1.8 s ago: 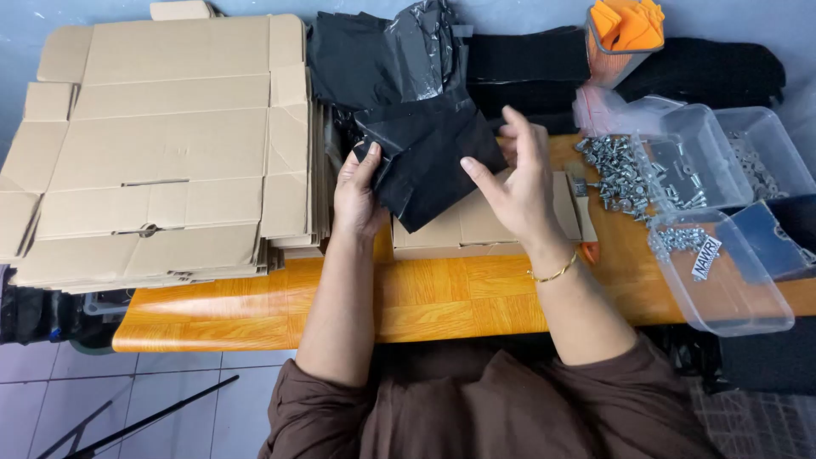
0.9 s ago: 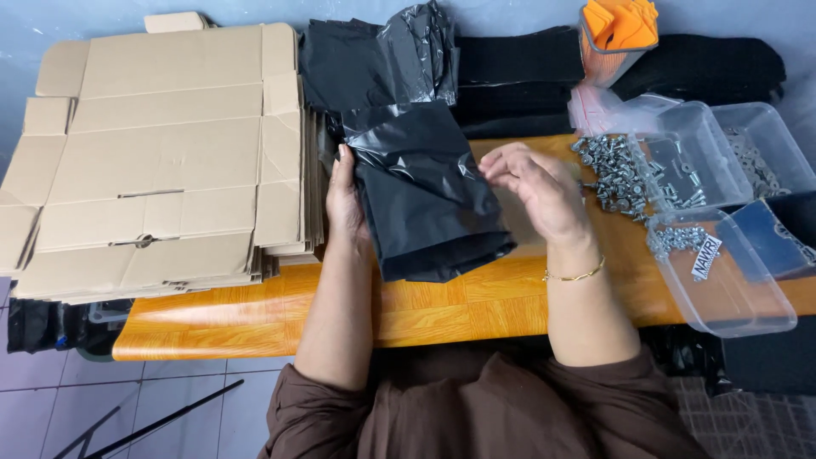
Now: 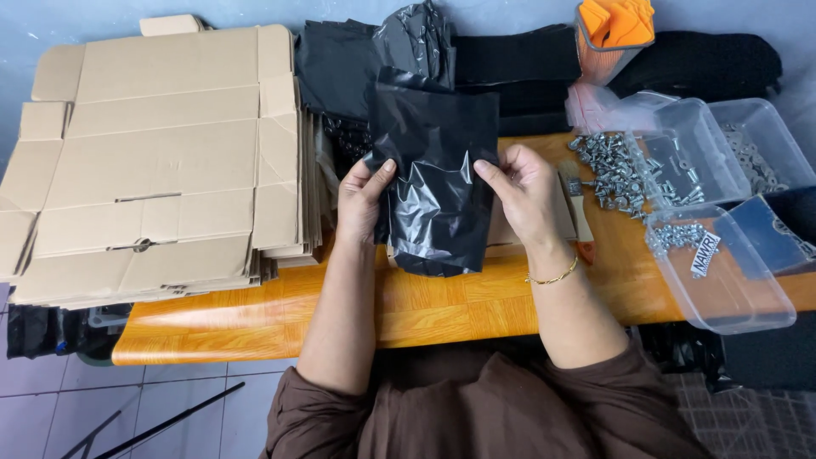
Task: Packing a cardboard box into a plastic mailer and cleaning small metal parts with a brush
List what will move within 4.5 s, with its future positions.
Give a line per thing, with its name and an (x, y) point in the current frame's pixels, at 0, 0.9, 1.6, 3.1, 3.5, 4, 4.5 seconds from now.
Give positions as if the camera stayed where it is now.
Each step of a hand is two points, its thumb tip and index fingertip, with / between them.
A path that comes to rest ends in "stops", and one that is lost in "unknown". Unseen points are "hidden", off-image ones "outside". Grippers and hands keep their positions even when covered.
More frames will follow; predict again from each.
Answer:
black plastic mailer bag: (436, 176) (477, 146) (554, 155) (461, 143) (423, 77) (434, 170) (443, 178)
black plastic mailer bag: hidden (398, 152) (347, 53) (366, 57) stops
left hand: (392, 161)/(392, 155) (403, 168)/(392, 162) (326, 70)/(315, 74) (427, 147)/(433, 150) (383, 141)/(396, 120) (457, 204)/(451, 212) (449, 238)/(436, 210)
right hand: (472, 159)/(482, 168) (535, 136)/(530, 137) (583, 113)/(573, 109) (532, 148)/(522, 142) (496, 185)/(489, 137) (458, 224)/(457, 188) (473, 183)/(473, 179)

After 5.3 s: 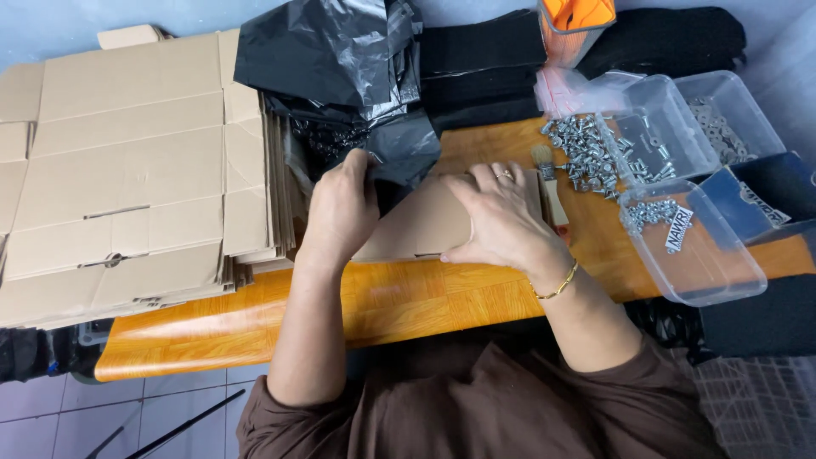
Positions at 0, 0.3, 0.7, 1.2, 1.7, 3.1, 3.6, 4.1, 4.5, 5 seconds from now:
small closed cardboard box: (440, 217) (488, 229) (497, 238) (519, 221) (513, 229) (519, 232) (507, 221) (497, 218) (492, 225) (482, 222)
black plastic mailer bag: (398, 153) (378, 147) (408, 145) (411, 152) (377, 169) (429, 132) (433, 139) (435, 143) stops
left hand: (367, 185)/(371, 171) (338, 174)/(347, 150) (383, 190)/(402, 150) (445, 201)/(441, 155) (434, 160)/(427, 139) (487, 206)/(489, 196) (414, 163)/(391, 139) (379, 158)/(392, 171) (393, 183)/(400, 194) (383, 174)/(389, 186)
right hand: (451, 263)/(451, 184) (499, 274)/(510, 184) (504, 285)/(525, 187) (495, 258)/(538, 170) (478, 266)/(522, 177) (481, 245)/(516, 173) (476, 238)/(511, 166) (480, 238)/(508, 171) (485, 233)/(509, 169) (493, 230)/(512, 166)

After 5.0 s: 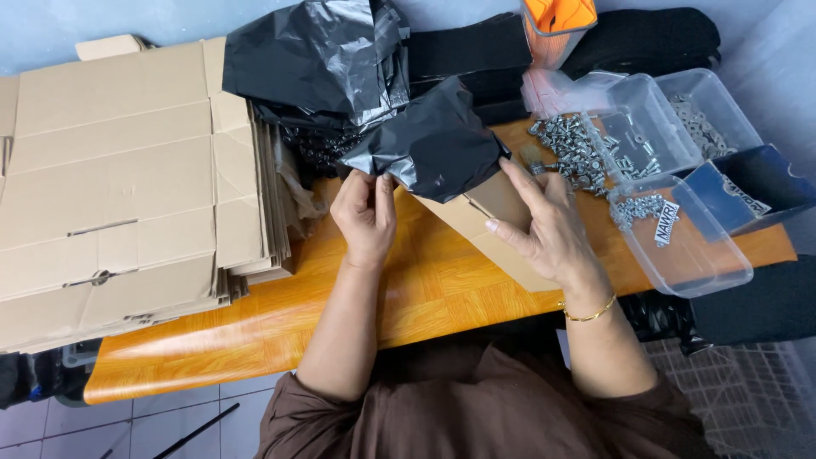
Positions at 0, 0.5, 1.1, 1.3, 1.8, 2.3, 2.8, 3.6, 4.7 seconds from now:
small closed cardboard box: (490, 212) (489, 211) (483, 209) (485, 208) (496, 208) (486, 223) (491, 232) (489, 257) (487, 247)
black plastic mailer bag: (431, 143) (430, 143) (424, 147) (428, 143) (448, 135) (429, 155) (424, 162) (384, 175) (417, 184)
left hand: (378, 174)/(384, 185) (389, 182)/(387, 197) (401, 189)/(402, 206) (413, 181)/(411, 199) (415, 180)/(413, 182) (392, 192)/(398, 186) (378, 179)/(383, 174) (382, 180)/(386, 182) (397, 180)/(403, 188)
right hand: (489, 225)/(505, 162) (490, 219)/(505, 158) (478, 221)/(500, 162) (475, 225)/(503, 161) (498, 216)/(524, 154) (489, 230)/(503, 165) (499, 234)/(502, 168) (497, 258)/(483, 185) (467, 274)/(479, 163)

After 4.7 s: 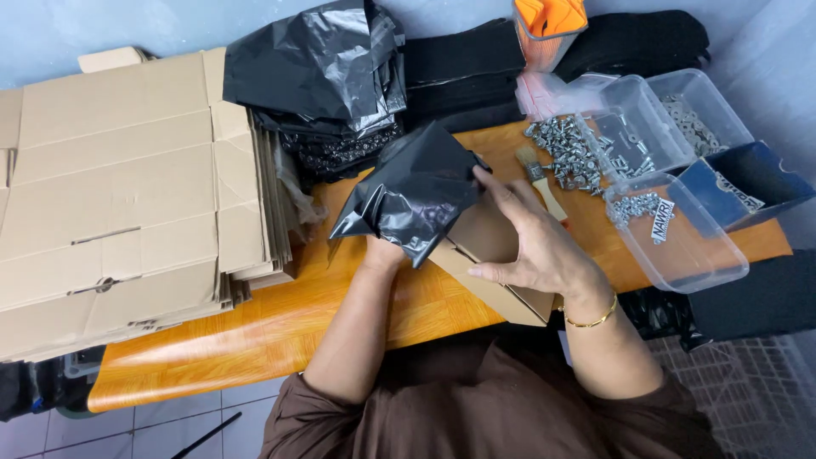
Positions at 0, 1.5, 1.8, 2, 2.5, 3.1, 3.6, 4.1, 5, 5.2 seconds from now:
small closed cardboard box: (485, 249) (487, 224) (487, 221) (497, 221) (494, 238) (483, 251) (483, 266) (490, 266) (485, 260) (479, 266)
black plastic mailer bag: (414, 189) (443, 148) (446, 147) (457, 147) (454, 146) (437, 151) (475, 174) (504, 164) (476, 180) (473, 185)
left hand: (395, 185)/(400, 192) (413, 191)/(406, 203) (412, 187)/(405, 178) (423, 200)/(424, 197) (367, 176)/(399, 175) (437, 167)/(429, 169) (463, 187)/(448, 195) (480, 174)/(463, 149) (487, 299)/(435, 187) (468, 321)/(433, 189)
right hand: (465, 276)/(475, 166) (472, 234)/(502, 161) (474, 236)/(506, 164) (480, 229)/(517, 164) (471, 227)/(522, 178) (499, 202)/(523, 168) (495, 250)/(510, 199) (513, 223)/(524, 208) (505, 224)/(514, 199) (488, 237)/(509, 200)

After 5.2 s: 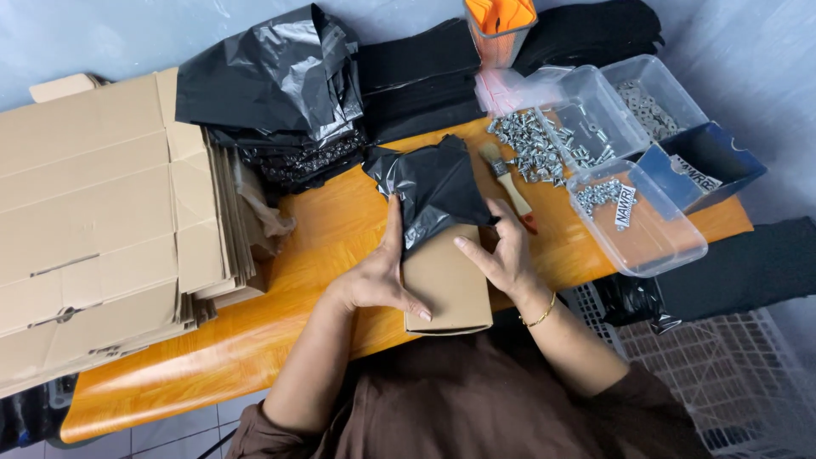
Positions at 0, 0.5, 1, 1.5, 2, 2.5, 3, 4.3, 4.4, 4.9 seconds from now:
small closed cardboard box: (444, 265) (445, 275) (443, 261) (440, 265) (440, 259) (444, 263) (448, 284) hidden hidden hidden
black plastic mailer bag: (431, 186) (430, 196) (428, 185) (422, 188) (418, 185) (419, 194) (414, 210) (427, 214) (424, 223) (417, 223)
left hand: (433, 321)/(394, 193) (436, 307)/(406, 202) (412, 339)/(401, 206) (412, 322)/(400, 227) (415, 293)/(407, 242) (415, 274)/(407, 251) (420, 313)/(408, 283) (415, 202)/(377, 190) (412, 211)/(373, 208) (446, 256)/(394, 188)
right hand: (451, 236)/(469, 198) (470, 230)/(489, 242) (457, 304)/(477, 191) (455, 309)/(472, 213) (454, 287)/(466, 238) (469, 268)/(487, 260) (467, 299)/(475, 266) (513, 231)/(524, 191) (512, 216)/(518, 187) (501, 223)/(507, 218)

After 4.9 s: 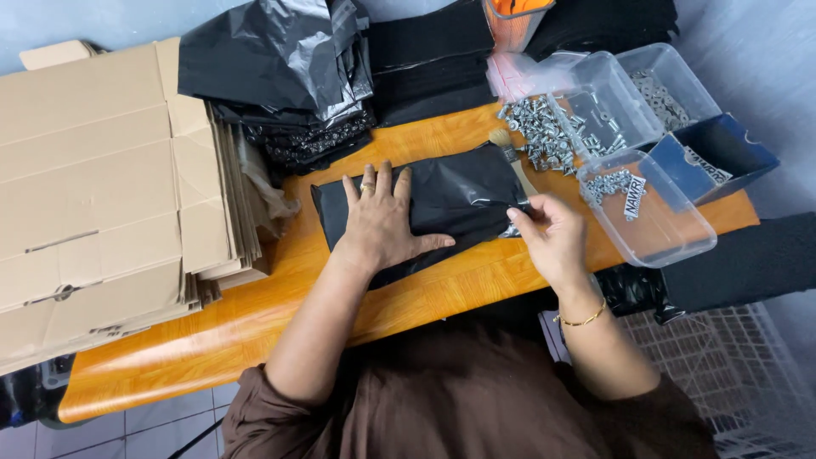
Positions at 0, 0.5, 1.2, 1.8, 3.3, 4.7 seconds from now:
black plastic mailer bag: (427, 210) (432, 204) (438, 202) (434, 207) (420, 209) (442, 199)
left hand: (457, 244)/(405, 174) (444, 201)/(410, 167) (452, 229)/(410, 167) (445, 229)/(409, 167) (348, 166)/(342, 184) (368, 177)/(348, 166)
right hand: (511, 212)/(517, 207) (520, 213)/(526, 208) (432, 254)/(444, 205) (417, 204)/(455, 150) (460, 153)/(483, 141) (346, 244)/(362, 187)

